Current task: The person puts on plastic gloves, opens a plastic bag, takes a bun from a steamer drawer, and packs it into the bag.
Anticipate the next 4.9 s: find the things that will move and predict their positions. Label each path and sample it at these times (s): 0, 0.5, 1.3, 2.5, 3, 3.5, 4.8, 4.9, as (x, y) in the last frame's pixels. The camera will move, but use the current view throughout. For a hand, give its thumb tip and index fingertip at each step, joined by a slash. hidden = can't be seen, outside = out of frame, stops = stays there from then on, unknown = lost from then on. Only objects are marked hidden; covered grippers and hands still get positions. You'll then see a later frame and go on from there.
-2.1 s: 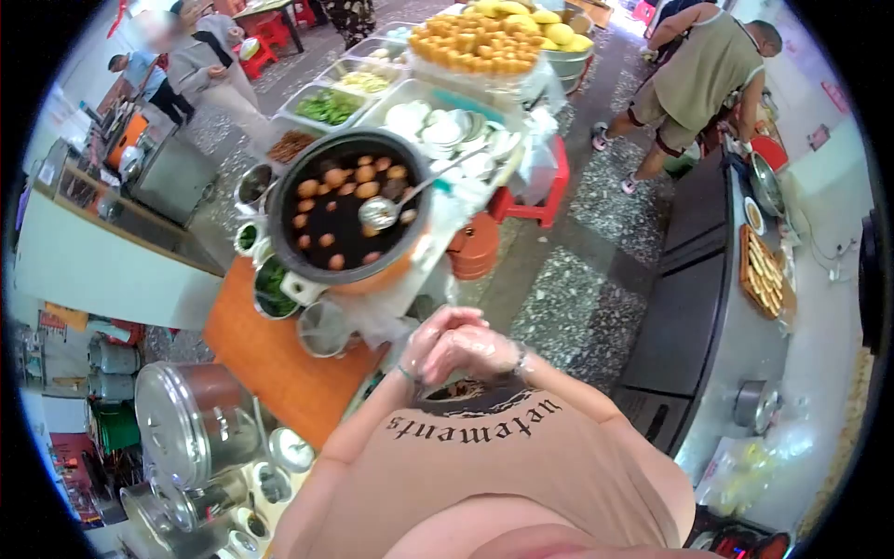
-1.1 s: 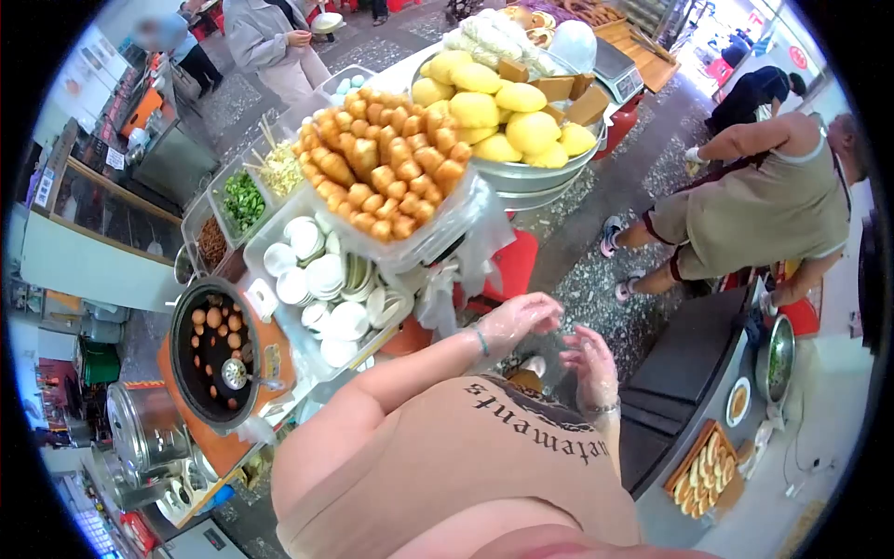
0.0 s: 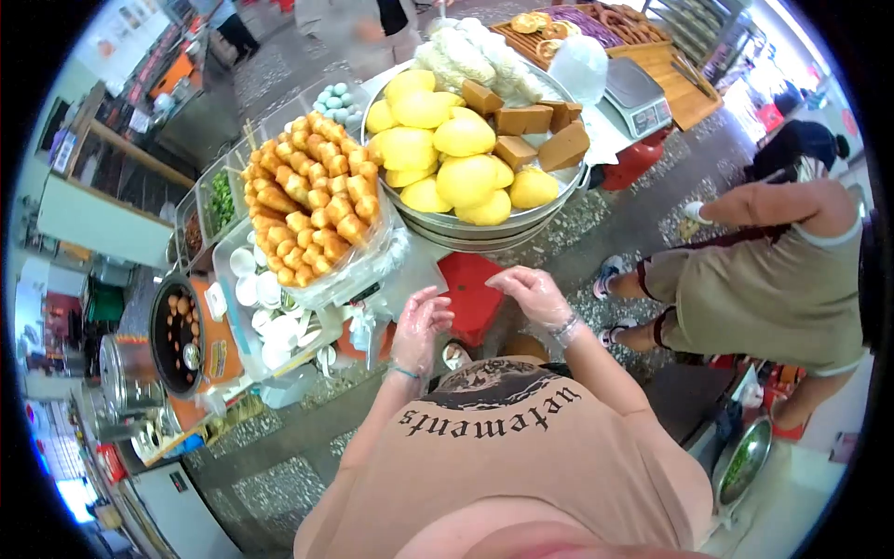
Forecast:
left hand: (431, 303)/(434, 290) (408, 278)/(411, 274) (535, 148)/(506, 144) (558, 120)/(519, 125) (537, 149)/(510, 147) (545, 165)/(508, 159) (457, 111)/(424, 100) (460, 112)/(426, 101)
right hand: (501, 282)/(493, 285) (500, 218)/(491, 206) (588, 119)/(565, 102) (568, 68)/(552, 65) (545, 84)/(524, 74) (470, 96)/(442, 91) (583, 126)/(588, 136) (582, 125)/(589, 135)

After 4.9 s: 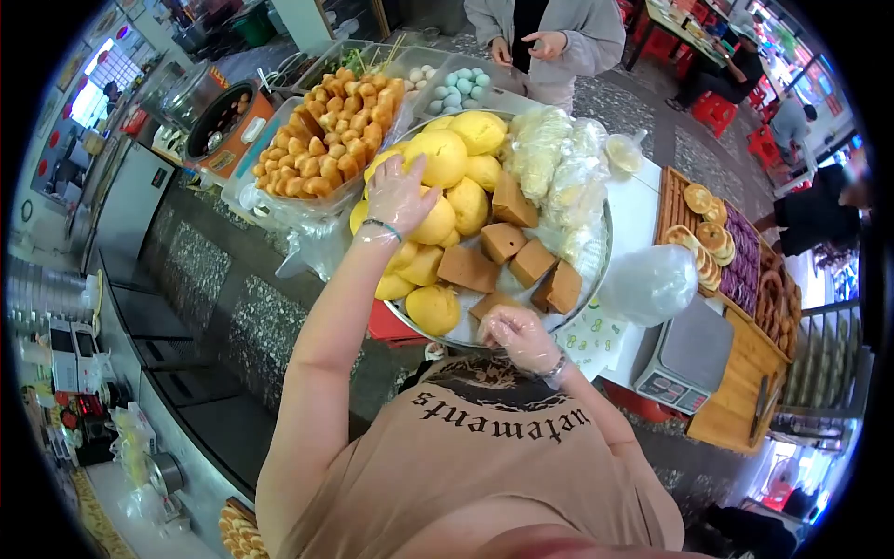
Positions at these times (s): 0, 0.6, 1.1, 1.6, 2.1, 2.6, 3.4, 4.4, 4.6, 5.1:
left hand: (433, 192)/(419, 156) (463, 228)/(449, 178) (508, 320)/(509, 273) (508, 306)/(480, 246) (486, 273)/(470, 220) (547, 270)/(570, 241) (663, 376)/(659, 343) (722, 340)/(730, 334) (736, 329)/(739, 321) (734, 365)/(733, 355)
right hand: (491, 324)/(489, 337) (492, 320)/(489, 332) (496, 311)/(508, 256) (462, 355)/(484, 261) (457, 360)/(482, 271) (473, 367)/(469, 368) (801, 426)/(809, 432) (661, 378)/(652, 369) (663, 374)/(652, 376) (723, 399)/(712, 402)

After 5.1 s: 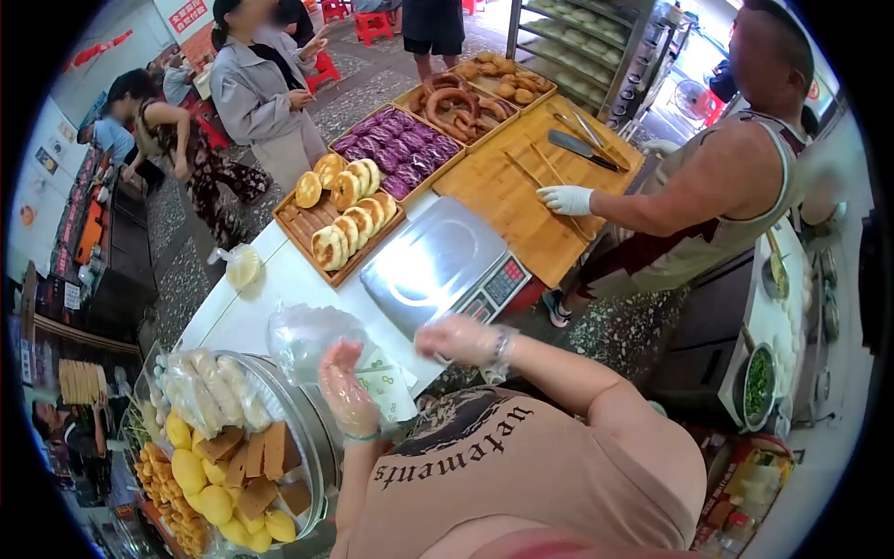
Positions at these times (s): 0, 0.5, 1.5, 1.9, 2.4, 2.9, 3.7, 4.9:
clear plastic bag: hidden hidden hidden hidden hidden hidden (295, 336) (506, 248)
left hand: (335, 371)/(343, 345) (368, 356)/(376, 337) (272, 367)/(241, 356) (390, 355)/(386, 339) (539, 295)/(533, 279) (536, 238)/(524, 223) (266, 335)/(261, 333) (466, 225)/(460, 222)
right hand: (422, 346)/(428, 354) (545, 169)/(537, 152) (413, 378)/(403, 382) (417, 359)/(408, 360) (543, 305)/(533, 295) (536, 317)/(505, 300) (490, 261)/(492, 268) (530, 267)/(531, 263)

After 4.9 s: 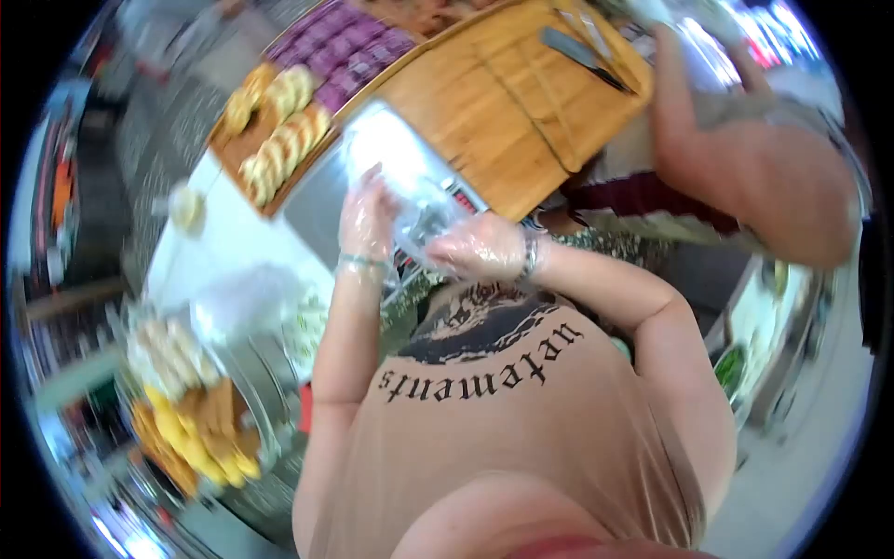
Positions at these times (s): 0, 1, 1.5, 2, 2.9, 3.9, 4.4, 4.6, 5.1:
clear plastic bag: (419, 224) (742, 325) (763, 238) (755, 150) (671, 54) (706, 51) (727, 23) (724, 34) (715, 29)
metal steamer drawer of buns: hidden hidden (644, 42) (644, 42) (647, 26) (666, 38) stops
left hand: (373, 184)/(370, 174) (725, 302)/(720, 302) (759, 229)/(756, 233) (742, 126)/(741, 121) (691, 64)/(688, 66) (694, 48)/(700, 56) (739, 30)/(739, 36) (737, 26)/(733, 29) (724, 32)/(716, 34)
right hand: (442, 263)/(445, 256) (766, 339)/(762, 335) (770, 232)/(769, 221) (763, 159)/(757, 157) (652, 35)/(645, 32) (715, 46)/(700, 40) (725, 33)/(704, 19) (701, 23)/(692, 21) (721, 33)/(711, 31)

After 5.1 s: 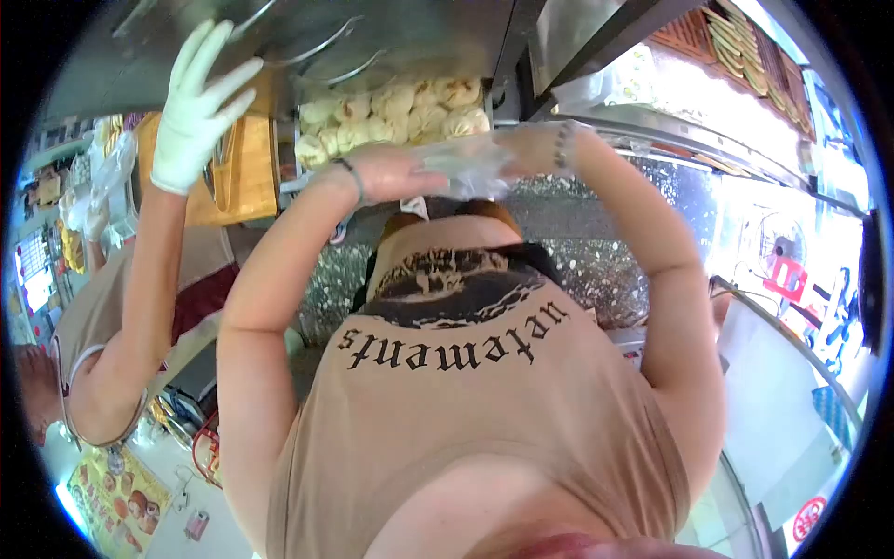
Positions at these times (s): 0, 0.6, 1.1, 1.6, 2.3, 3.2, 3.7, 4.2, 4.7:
clear plastic bag: (468, 165) (474, 128) (461, 128) (491, 171) (645, 189) (778, 208) (797, 195) (786, 137) hidden
metal steamer drawer of buns: (388, 126) (388, 126) (388, 126) (388, 126) (398, 138) (683, 126) hidden hidden hidden
white steamed bun: (468, 123) (471, 120) (455, 127) (496, 152) (637, 169) (758, 193) (782, 184) (770, 127) hidden
left hand: (430, 186)/(417, 178) (454, 127)/(437, 126) (452, 146)/(447, 124) (198, 223)/(201, 223) (429, 167)/(427, 167) (767, 241)/(765, 172) (791, 217)/(787, 189) (788, 144)/(784, 137) (729, 97)/(724, 99)
right hand: (507, 185)/(501, 166) (466, 144)/(482, 131) (458, 145)/(470, 127) (468, 176)/(463, 178) (654, 183)/(636, 165) (780, 220)/(770, 195) (794, 205)/(792, 190) (783, 153)/(776, 140) (757, 95)/(754, 91)

